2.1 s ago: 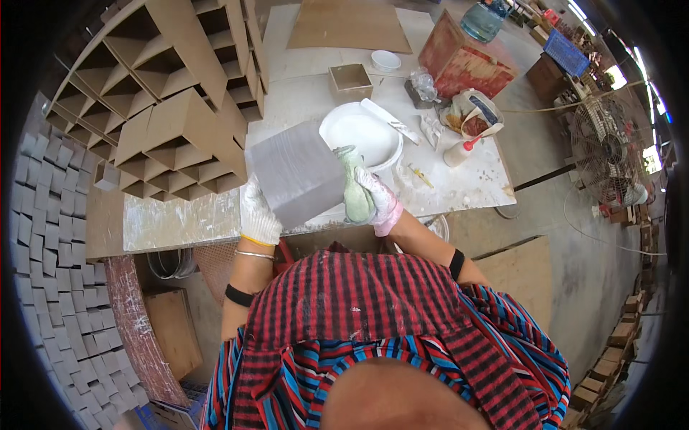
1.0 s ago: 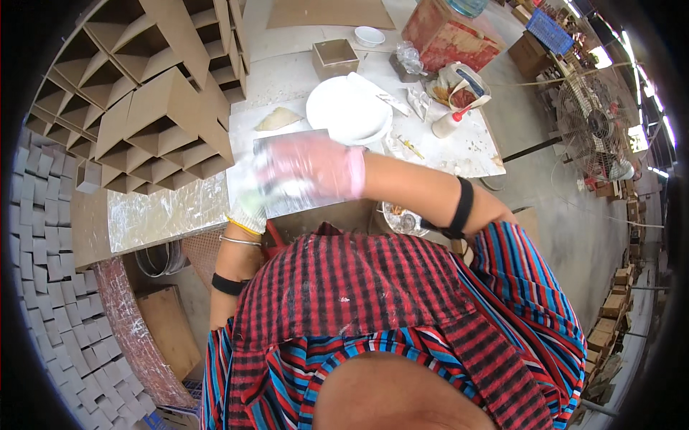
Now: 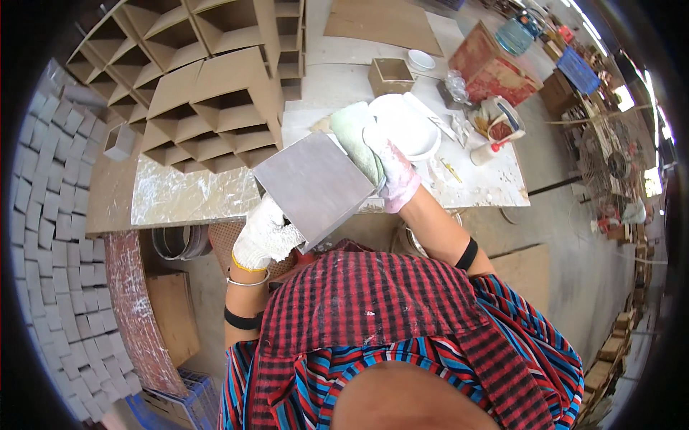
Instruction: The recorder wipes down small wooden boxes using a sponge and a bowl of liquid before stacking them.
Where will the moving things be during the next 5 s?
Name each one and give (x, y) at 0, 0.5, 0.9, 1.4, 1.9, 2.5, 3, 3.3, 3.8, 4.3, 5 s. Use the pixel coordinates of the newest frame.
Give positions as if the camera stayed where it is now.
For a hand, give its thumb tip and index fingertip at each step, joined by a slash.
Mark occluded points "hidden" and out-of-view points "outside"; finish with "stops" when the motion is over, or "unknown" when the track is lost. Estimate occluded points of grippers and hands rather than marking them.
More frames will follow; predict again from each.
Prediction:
gray-white coated wooden box: (313, 188) (299, 246) (270, 269) (207, 321) (188, 315) (111, 226) (120, 169) stops
green sponge cloth: (356, 140) (326, 186) (262, 269) (140, 308) (148, 269) (205, 250) (201, 258) (204, 256) (267, 276) (350, 296) (365, 221)
brown wooden box: (159, 140) (159, 140) (159, 140) (159, 140) (159, 140) (159, 140) (159, 140) (159, 140) (159, 140) (159, 138) (272, 197)
left hand: (313, 224)/(306, 192) (285, 249)/(278, 227) (218, 271)/(234, 250) (192, 335)/(195, 312) (166, 322)/(174, 306) (90, 216)/(101, 205) (117, 159)/(118, 155) (97, 154)/(105, 153) (149, 177)/(162, 173) (152, 135)/(159, 129) (229, 204)/(245, 195)
right hand: (374, 128)/(352, 120) (334, 169)/(311, 157) (284, 256)/(250, 239) (155, 297)/(129, 284) (163, 263)/(148, 244) (222, 247)/(219, 232) (222, 265)/(227, 250) (218, 264)/(224, 250) (277, 279)/(281, 262) (355, 291)/(359, 277) (373, 216)/(361, 211)

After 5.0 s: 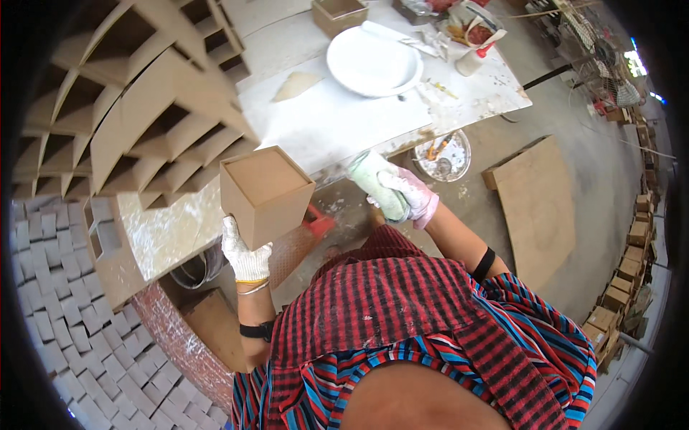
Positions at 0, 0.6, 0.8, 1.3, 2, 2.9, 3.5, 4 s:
green sponge cloth: (378, 185) (388, 56) (384, 55) (366, 109) (333, 114) stops
brown wooden box: (265, 195) (313, 139) (318, 138) (303, 157) (294, 174) (298, 171) (297, 158) (303, 155)
small beige cloth scrap: (296, 86) (296, 86) (296, 86) (296, 86) (285, 92) (275, 162) (292, 188) (319, 144)
left hand: (224, 221)/(236, 204) (284, 149)/(285, 145) (296, 150)/(294, 146) (272, 182)/(276, 172) (265, 195)/(265, 184) (280, 183)/(273, 169) (281, 177)/(276, 165) (278, 173)/(272, 164)
right hand: (383, 173)/(366, 169) (395, 68)/(383, 57) (390, 71)/(379, 59) (368, 125)/(361, 105) (305, 88)/(302, 87) (300, 152)/(275, 156) (302, 187)/(287, 177) (328, 142)/(317, 146)

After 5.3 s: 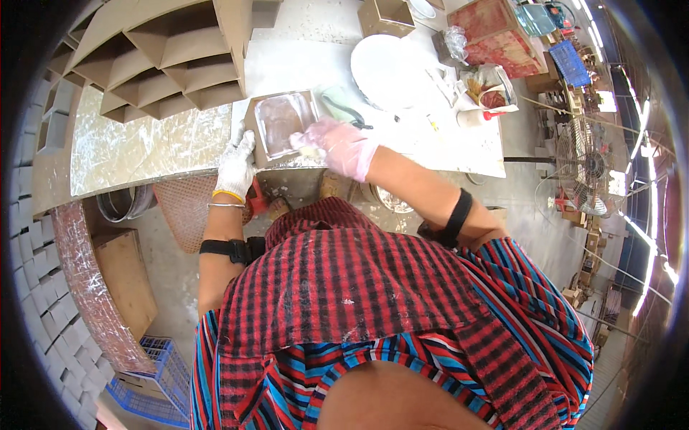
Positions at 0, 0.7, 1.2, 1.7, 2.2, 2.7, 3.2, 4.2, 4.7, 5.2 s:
small beige cloth scrap: (310, 153) (265, 137) (251, 95) (275, 110) (281, 103) (320, 149) (304, 111) (258, 106) (252, 101) (326, 165)
right hand: (309, 150)/(300, 145) (277, 137)/(273, 134) (259, 90)/(250, 83) (282, 106)/(277, 102) (289, 99)/(279, 95) (326, 145)/(318, 136) (318, 108)/(311, 105) (272, 113)/(269, 103) (267, 109)/(262, 100) (323, 155)/(314, 150)

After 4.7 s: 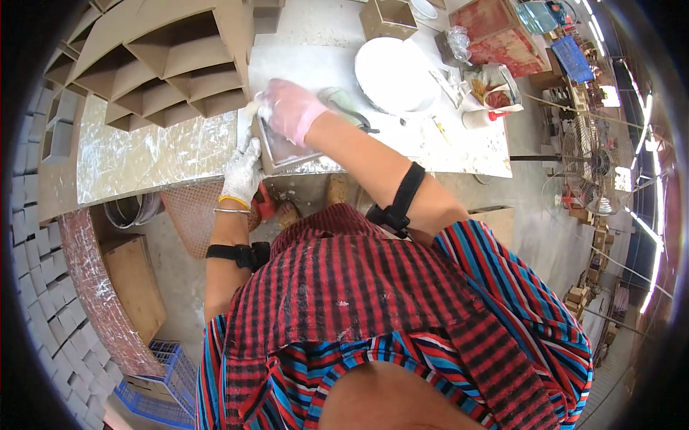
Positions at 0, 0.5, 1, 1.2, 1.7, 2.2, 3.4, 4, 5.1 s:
green sponge cloth: (343, 106) (343, 106) (343, 106) (339, 104) (368, 127) (347, 69) (429, 80) (376, 63) (306, 154)
brown wooden box: (286, 140) (290, 134) (285, 136) (285, 138) (299, 114) (308, 118) (305, 120) (303, 122) (310, 116)
small beige cloth scrap: (256, 109) (332, 170) (295, 50) stops
left hand: (255, 142)/(255, 131) (254, 141)/(251, 130) (251, 145)/(254, 133) (250, 145)/(252, 134) (302, 135)/(295, 107) (313, 149)/(295, 97) (308, 162)/(265, 112) (310, 163)/(260, 127) (304, 153)/(279, 130)
right hand: (271, 117)/(266, 107) (329, 161)/(319, 156) (332, 115)/(324, 95) (328, 124)/(331, 106) (354, 146)/(354, 128) (332, 97)/(321, 70) (403, 86)/(400, 79) (354, 79)/(351, 58) (324, 165)/(296, 143)

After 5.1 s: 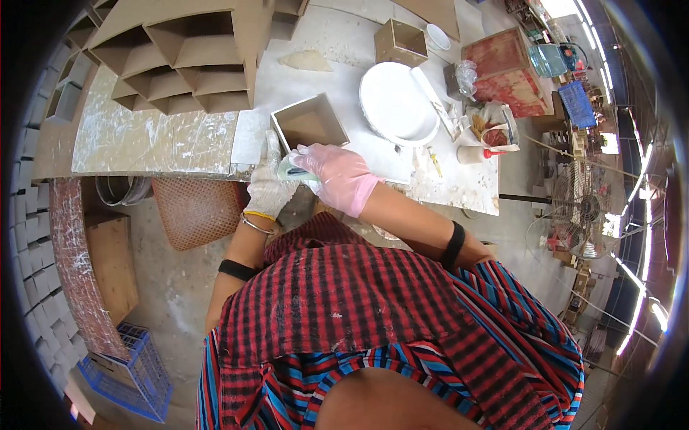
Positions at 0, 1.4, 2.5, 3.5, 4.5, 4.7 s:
green sponge cloth: (297, 170) (367, 131) (386, 147) (365, 114) (367, 109) (314, 137)
brown wooden box: (309, 129) (311, 130) (302, 126) (317, 142) (316, 140) (301, 116)
left hand: (297, 164)/(277, 137) (303, 172)/(292, 121) (322, 162)/(311, 139) (305, 158)/(314, 144) (319, 152)/(323, 138) (314, 164)/(317, 154)
right hand: (314, 180)/(291, 154) (383, 146)/(364, 126) (384, 149)/(383, 131) (366, 127)/(358, 108) (365, 117)/(366, 93) (324, 159)/(312, 134)

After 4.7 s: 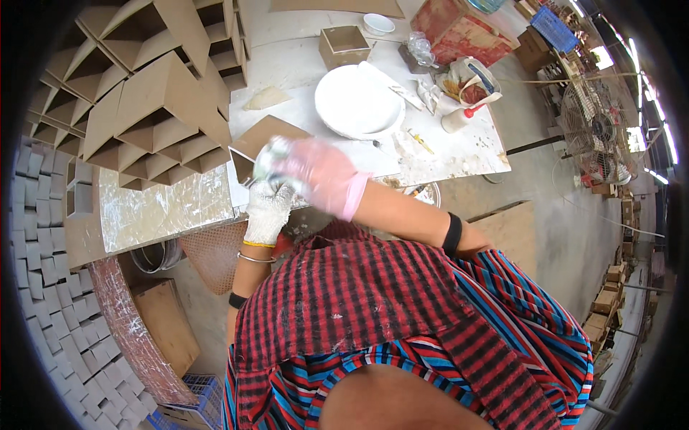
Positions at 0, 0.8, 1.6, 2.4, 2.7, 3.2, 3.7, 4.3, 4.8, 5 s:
green sponge cloth: (273, 166) (335, 143) (383, 80) (376, 71) (309, 145) (293, 93) (256, 88) (220, 107) (231, 135) (231, 129)
brown wooden box: (267, 150) (260, 149) (270, 128) (287, 123) (266, 107) (257, 136) (267, 140) (275, 153) (261, 167) (264, 160)
left hand: (293, 186)/(294, 177) (288, 196)/(279, 171) (224, 128)/(250, 99) (243, 135)/(268, 106) (216, 124)/(245, 94) (210, 127)/(238, 102) (221, 131)/(248, 112) (227, 136)/(243, 119) (227, 138)/(251, 122) (228, 137)/(248, 123)
right hand: (291, 180)/(268, 165) (332, 133)/(330, 113) (370, 102)/(369, 64) (385, 98)/(387, 57) (343, 152)/(322, 135) (313, 116)/(281, 93) (284, 130)/(247, 116) (250, 139)/(207, 126) (264, 155)/(223, 145) (265, 156)/(228, 153)

